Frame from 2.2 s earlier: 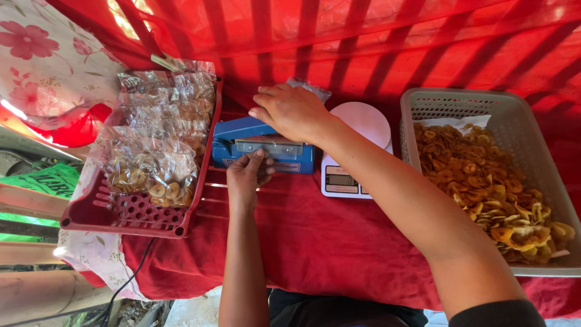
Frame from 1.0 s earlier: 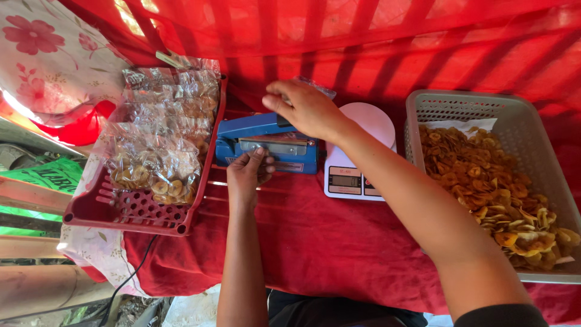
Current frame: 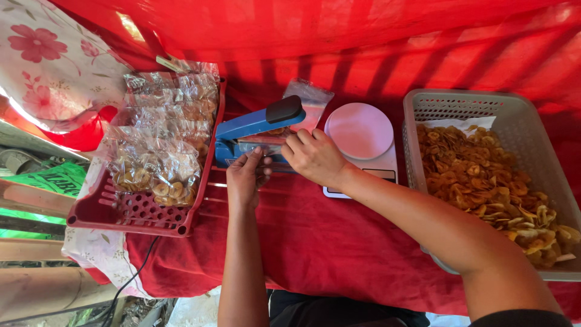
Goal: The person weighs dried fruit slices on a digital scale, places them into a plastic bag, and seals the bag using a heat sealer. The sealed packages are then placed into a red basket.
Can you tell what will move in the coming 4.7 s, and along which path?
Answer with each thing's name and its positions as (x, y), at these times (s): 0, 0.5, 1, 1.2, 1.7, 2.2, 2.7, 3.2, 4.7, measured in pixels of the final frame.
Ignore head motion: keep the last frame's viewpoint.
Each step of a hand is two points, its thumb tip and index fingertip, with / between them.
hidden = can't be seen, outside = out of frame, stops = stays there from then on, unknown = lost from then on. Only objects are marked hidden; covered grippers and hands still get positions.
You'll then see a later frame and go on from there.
right hand: (293, 152)/(295, 151) (297, 156)/(297, 156) (296, 156)/(297, 152) (256, 92)/(262, 86) (248, 115)/(251, 102) (257, 122)/(259, 120) stops

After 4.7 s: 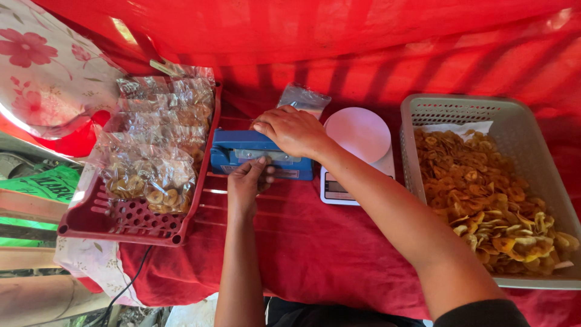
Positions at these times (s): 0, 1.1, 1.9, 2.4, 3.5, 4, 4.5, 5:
right hand: (257, 128)/(257, 126) (242, 104)/(254, 115) (246, 119)/(255, 122) (252, 129)/(263, 130) (255, 126)/(260, 118) stops

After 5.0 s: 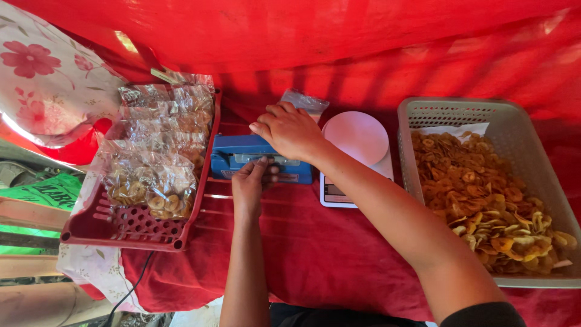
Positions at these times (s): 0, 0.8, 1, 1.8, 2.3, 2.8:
clear plastic bag of dried fruit slices: (276, 160) (278, 149) (278, 148) (289, 147) (348, 146) (356, 141)
left hand: (264, 158)/(271, 162) (262, 155)/(270, 157) (264, 152)/(272, 155) (277, 149)/(287, 149) (333, 122)/(343, 125) (344, 144)/(330, 126)
right hand: (255, 129)/(260, 123) (253, 69)/(247, 74) (300, 56)/(289, 59) (303, 162)/(310, 134) (347, 139)/(338, 132) (367, 132)/(356, 132)

